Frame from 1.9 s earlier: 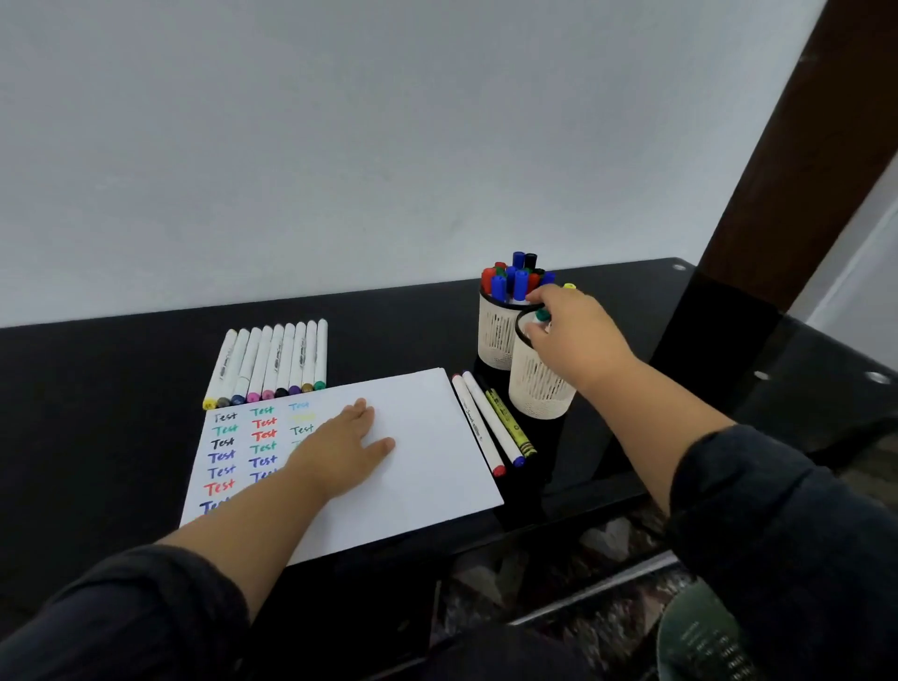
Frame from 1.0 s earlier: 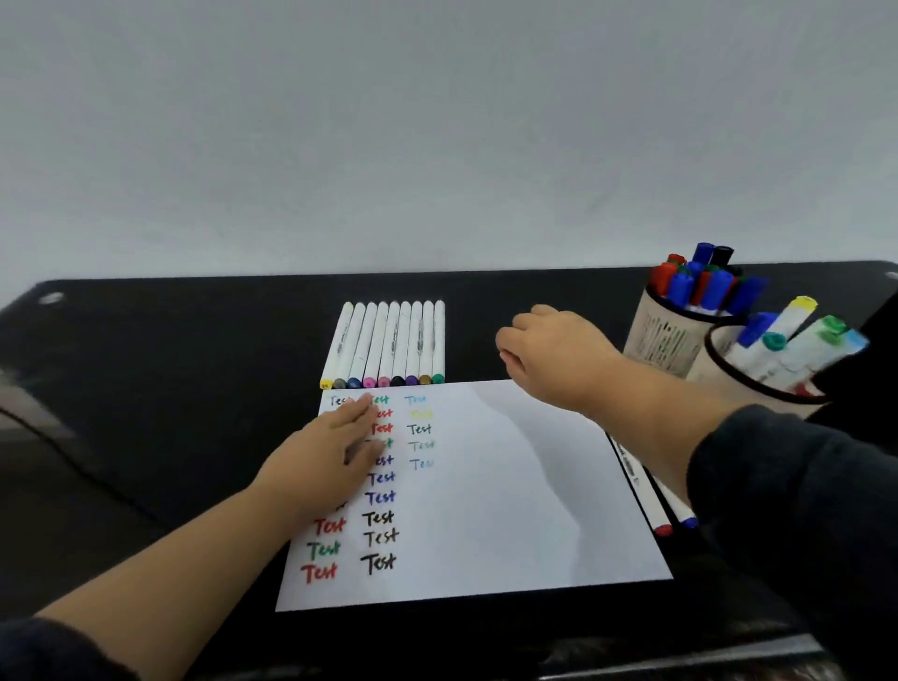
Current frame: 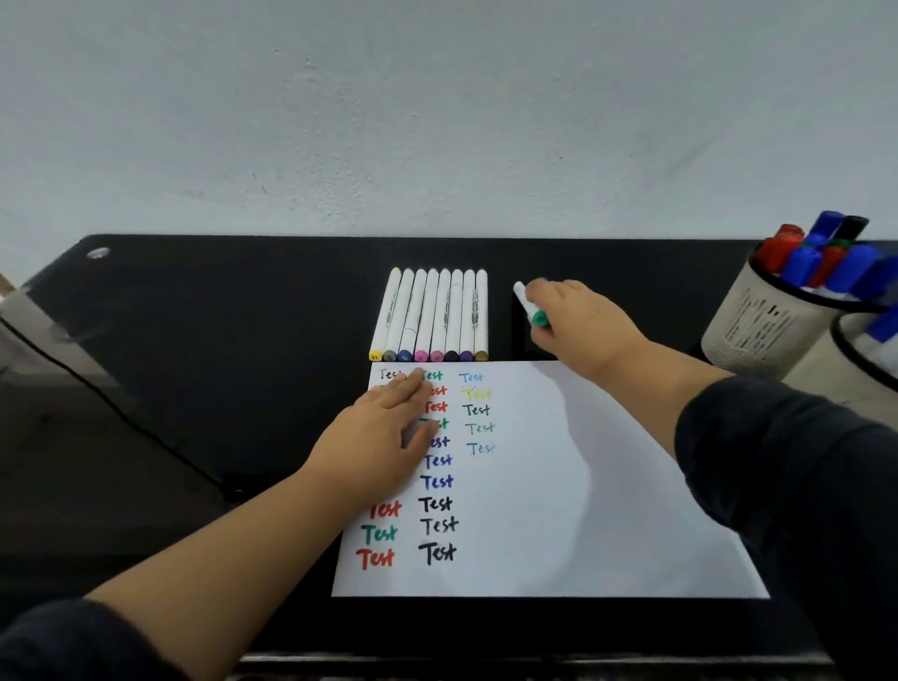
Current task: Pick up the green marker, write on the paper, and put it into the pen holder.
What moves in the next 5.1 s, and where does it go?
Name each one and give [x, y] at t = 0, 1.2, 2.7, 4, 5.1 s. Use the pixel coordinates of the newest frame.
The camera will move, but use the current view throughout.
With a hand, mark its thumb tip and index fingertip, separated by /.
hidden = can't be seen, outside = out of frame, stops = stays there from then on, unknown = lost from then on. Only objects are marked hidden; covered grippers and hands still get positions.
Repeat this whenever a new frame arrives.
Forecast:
white marker with green end: [530, 305] [506, 458] [517, 460] [563, 432] [577, 433]
left hand: [439, 417]/[434, 369] [451, 536]/[455, 525] [438, 520]/[447, 545] [406, 456]/[401, 427] [414, 463]/[409, 430]
right hand: [531, 317]/[525, 289] [465, 428]/[470, 452] [483, 439]/[493, 469] [516, 426]/[545, 450] [530, 439]/[558, 457]

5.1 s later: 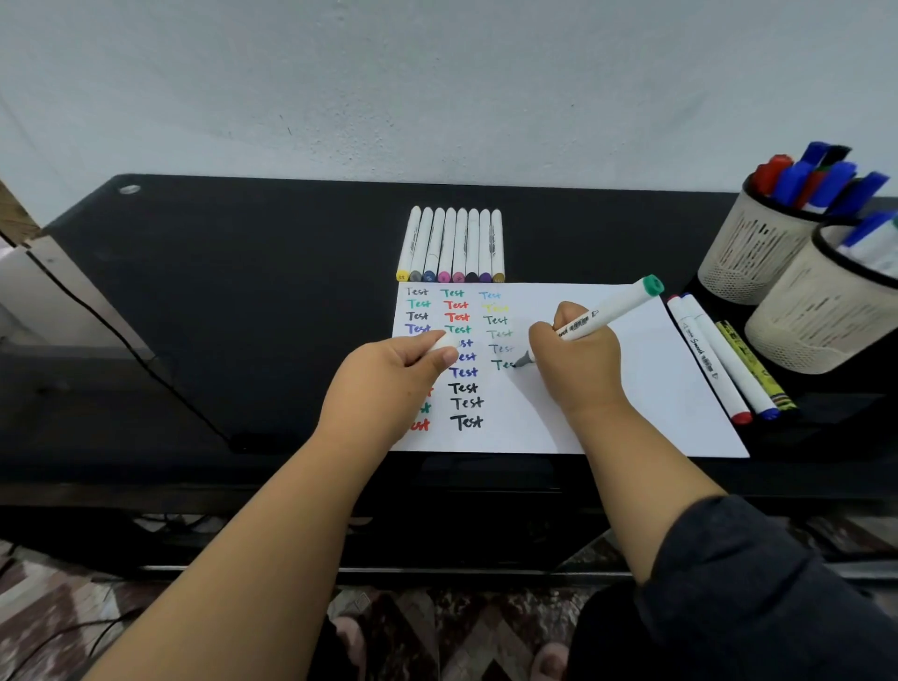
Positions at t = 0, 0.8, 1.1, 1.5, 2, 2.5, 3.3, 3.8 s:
white marker with green end: [588, 322] [608, 313] [578, 326] [556, 332] [552, 331] [544, 311] outside outside
left hand: [450, 338]/[442, 320] [466, 356]/[462, 331] [485, 370]/[492, 342] [475, 362]/[476, 334] [473, 367]/[477, 354] [482, 346]/[487, 326] [639, 317]/[601, 283] [608, 347]/[584, 307]
right hand: [545, 333]/[572, 338] [541, 307]/[569, 329] [510, 314]/[543, 341] [493, 308]/[513, 339] [491, 316]/[528, 339] [545, 306]/[573, 297] outside outside/[897, 250]

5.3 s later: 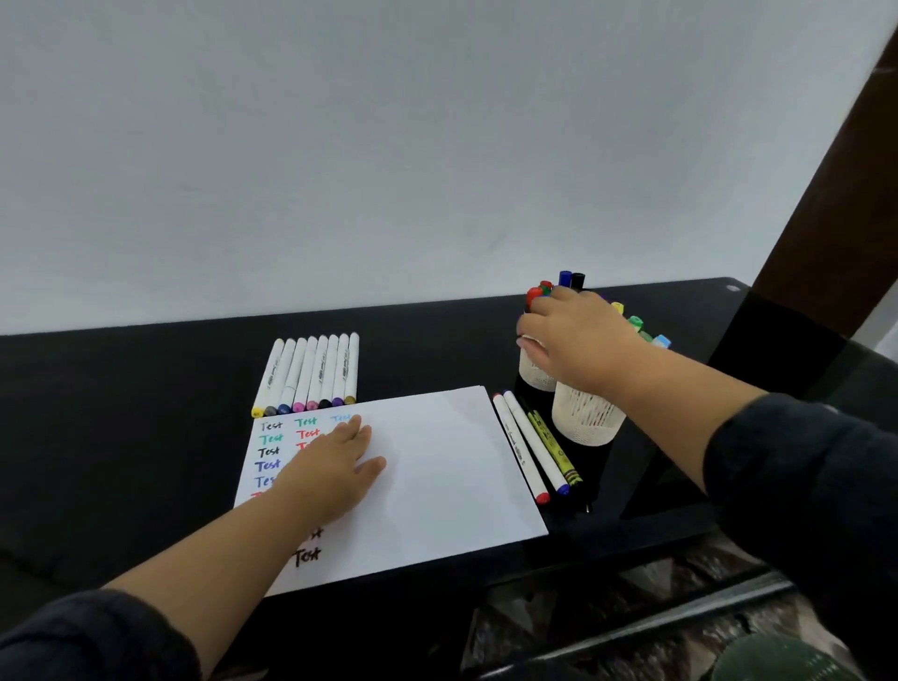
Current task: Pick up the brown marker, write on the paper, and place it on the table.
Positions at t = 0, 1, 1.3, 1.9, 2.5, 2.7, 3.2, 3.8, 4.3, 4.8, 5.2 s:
white marker with brown end: [352, 368] [352, 368] [356, 366] [387, 352] [339, 446] [343, 455] [353, 459] [349, 460] [349, 461] [397, 434] [407, 439]
left hand: [382, 453]/[367, 417] [305, 462]/[303, 419] [304, 462]/[303, 419] [303, 466]/[299, 420] [282, 509]/[294, 501] [284, 517]/[299, 499] [299, 523]/[307, 536] [293, 524]/[299, 543] [288, 525]/[295, 538] [253, 532]/[269, 541] [266, 496]/[271, 478]
right hand: [518, 332]/[518, 325] [373, 379]/[335, 368] [368, 380]/[338, 375] [398, 347]/[396, 341] [356, 428]/[343, 431] [319, 446]/[316, 461] [319, 455]/[320, 475] [317, 459]/[316, 476] [316, 461]/[315, 473] [364, 434]/[368, 444] [348, 439]/[360, 455]

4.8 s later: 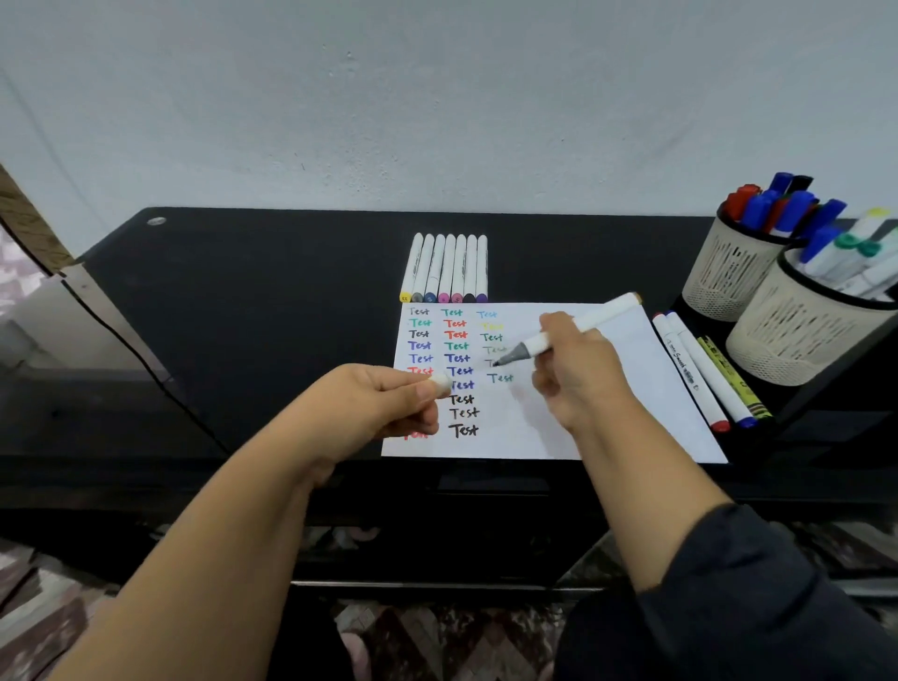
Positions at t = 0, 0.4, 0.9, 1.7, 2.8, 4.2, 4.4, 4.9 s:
white marker with brown end: [568, 330] [579, 337] [571, 349] [574, 351] [587, 349] [546, 354] [545, 347] [496, 360]
left hand: [450, 386]/[457, 400] [443, 364]/[441, 352] [444, 359]/[439, 345] [448, 362]/[441, 349] [457, 370]/[451, 350] [470, 381]/[474, 370] [471, 364]/[474, 347] [424, 354]/[433, 336]
right hand: [535, 324]/[545, 332] [520, 325]/[533, 342] [518, 349]/[550, 366] [533, 358]/[557, 368] [543, 357]/[568, 365] [499, 335]/[542, 356] [502, 325]/[537, 352] [512, 361]/[514, 347]

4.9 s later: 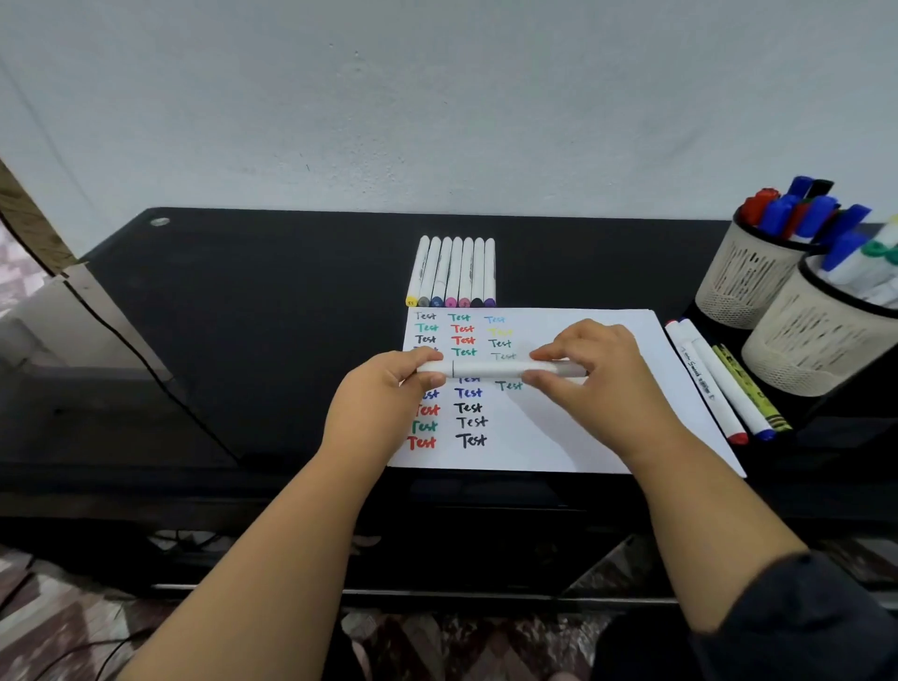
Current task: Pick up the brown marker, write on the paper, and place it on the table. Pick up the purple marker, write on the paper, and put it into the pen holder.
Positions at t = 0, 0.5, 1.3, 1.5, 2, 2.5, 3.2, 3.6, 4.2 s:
white marker with brown end: [508, 369] [612, 336] [695, 357] [694, 357] [699, 364] [704, 372] stops
white marker with purple end: [490, 272] [490, 272] [490, 272] [490, 272] [490, 272] [490, 272] [525, 260] [564, 304] [564, 358]
left hand: [433, 362]/[443, 343] [483, 372]/[459, 333] [480, 382]/[460, 346] [480, 382]/[460, 346] [479, 380]/[455, 339] [458, 360]/[438, 318] [453, 362]/[435, 321] [483, 354]/[458, 299] [505, 416]/[504, 390]
right hand: [525, 370]/[526, 356] [626, 355]/[645, 360] [699, 370]/[709, 350] [698, 369]/[707, 352] [641, 357]/[651, 343] [533, 289]/[496, 259] [535, 266]/[529, 252] [604, 286]/[599, 286] [536, 321]/[532, 364]

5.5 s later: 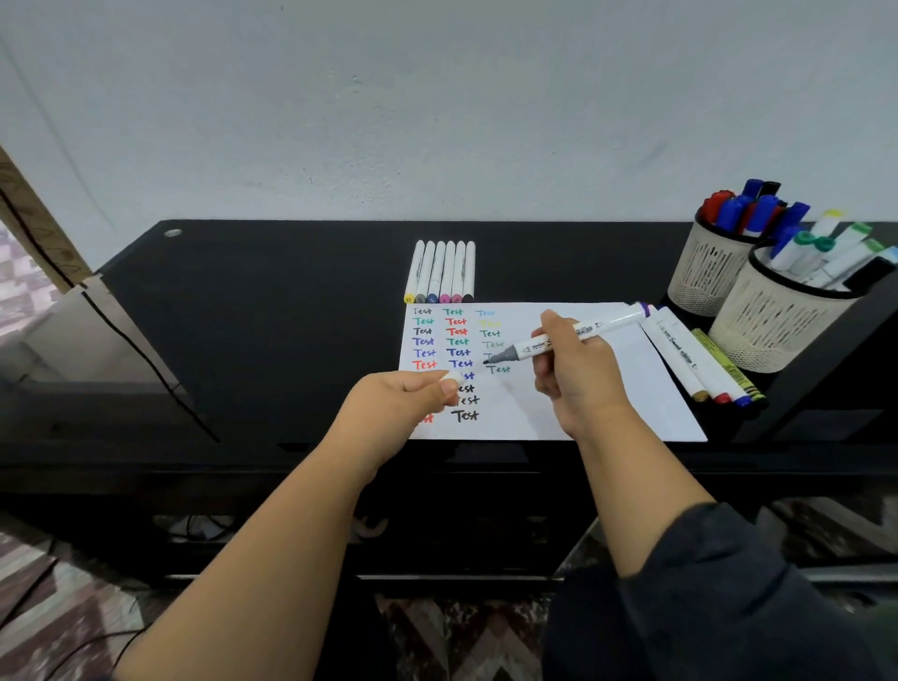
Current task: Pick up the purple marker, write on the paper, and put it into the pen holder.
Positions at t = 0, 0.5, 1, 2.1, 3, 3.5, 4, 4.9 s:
white marker with purple end: [568, 334] [570, 333] [553, 341] [564, 341] [592, 330] [557, 337] [554, 342] [544, 318]
left hand: [455, 376]/[461, 387] [455, 346]/[447, 332] [450, 349]/[442, 337] [454, 357]/[449, 344] [469, 366]/[466, 352] [488, 373]/[492, 353] [490, 382]/[494, 373] [494, 334]/[490, 318]
right hand: [543, 314]/[535, 338] [518, 332]/[544, 351] [505, 345]/[536, 361] [526, 347]/[550, 359] [540, 334]/[564, 346] [502, 322]/[525, 352] [507, 330]/[533, 353] [536, 331]/[524, 305]

